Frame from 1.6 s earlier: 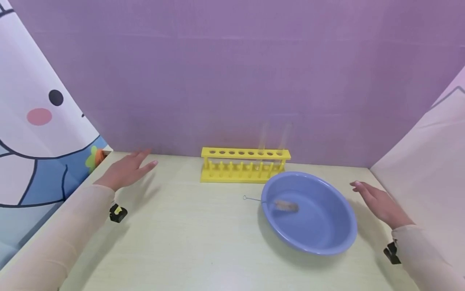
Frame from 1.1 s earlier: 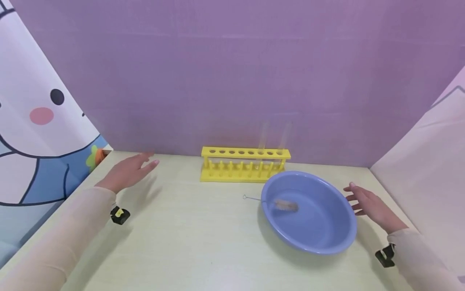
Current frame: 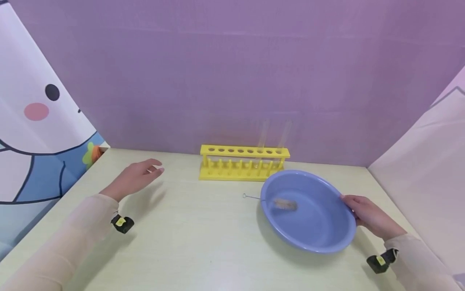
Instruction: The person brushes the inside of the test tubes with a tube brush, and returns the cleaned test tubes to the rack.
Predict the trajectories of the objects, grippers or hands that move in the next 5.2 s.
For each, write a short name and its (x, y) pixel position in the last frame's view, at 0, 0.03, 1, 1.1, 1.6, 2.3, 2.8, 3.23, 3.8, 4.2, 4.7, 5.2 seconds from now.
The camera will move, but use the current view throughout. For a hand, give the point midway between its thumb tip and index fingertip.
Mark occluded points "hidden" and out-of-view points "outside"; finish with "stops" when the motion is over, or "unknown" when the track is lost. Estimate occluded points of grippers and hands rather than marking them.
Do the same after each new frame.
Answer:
blue plastic basin: (308, 212) (308, 212) (302, 210) (301, 210) (293, 209) (276, 206) (266, 204) (260, 204) (251, 201) (247, 201) stops
wire-handled tube brush: (274, 202) (274, 202) (269, 200) (268, 199) (260, 197) (246, 195) (237, 194) (231, 192) (225, 191) (222, 191) stops

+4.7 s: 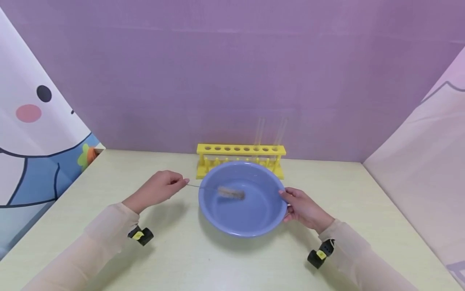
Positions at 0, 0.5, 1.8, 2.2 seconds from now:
right hand: (276, 194) (278, 193) (285, 146) (279, 139)

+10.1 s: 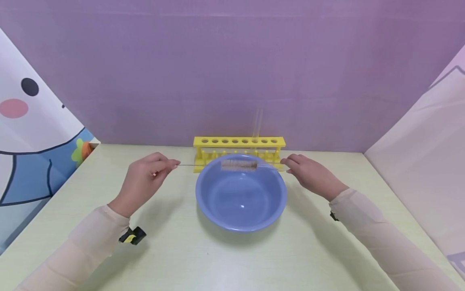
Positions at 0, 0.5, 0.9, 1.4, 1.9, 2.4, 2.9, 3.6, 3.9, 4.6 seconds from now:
wire-handled tube brush: (220, 165) (221, 166) (223, 170) (225, 170) (229, 169) (231, 168) (235, 169) (238, 170) (240, 172) (246, 173)
clear glass test tube: (285, 165) (285, 166) (281, 168) (279, 168) (277, 169) (276, 170) (274, 170) (272, 171) (271, 171) (269, 172)
left hand: (175, 167) (174, 169) (176, 171) (179, 171) (180, 168) (184, 165) (186, 165) (195, 172) (199, 175) (206, 176)
right hand: (284, 168) (286, 167) (282, 169) (278, 171) (277, 172) (276, 174) (274, 175) (269, 175) (267, 176) (265, 176)

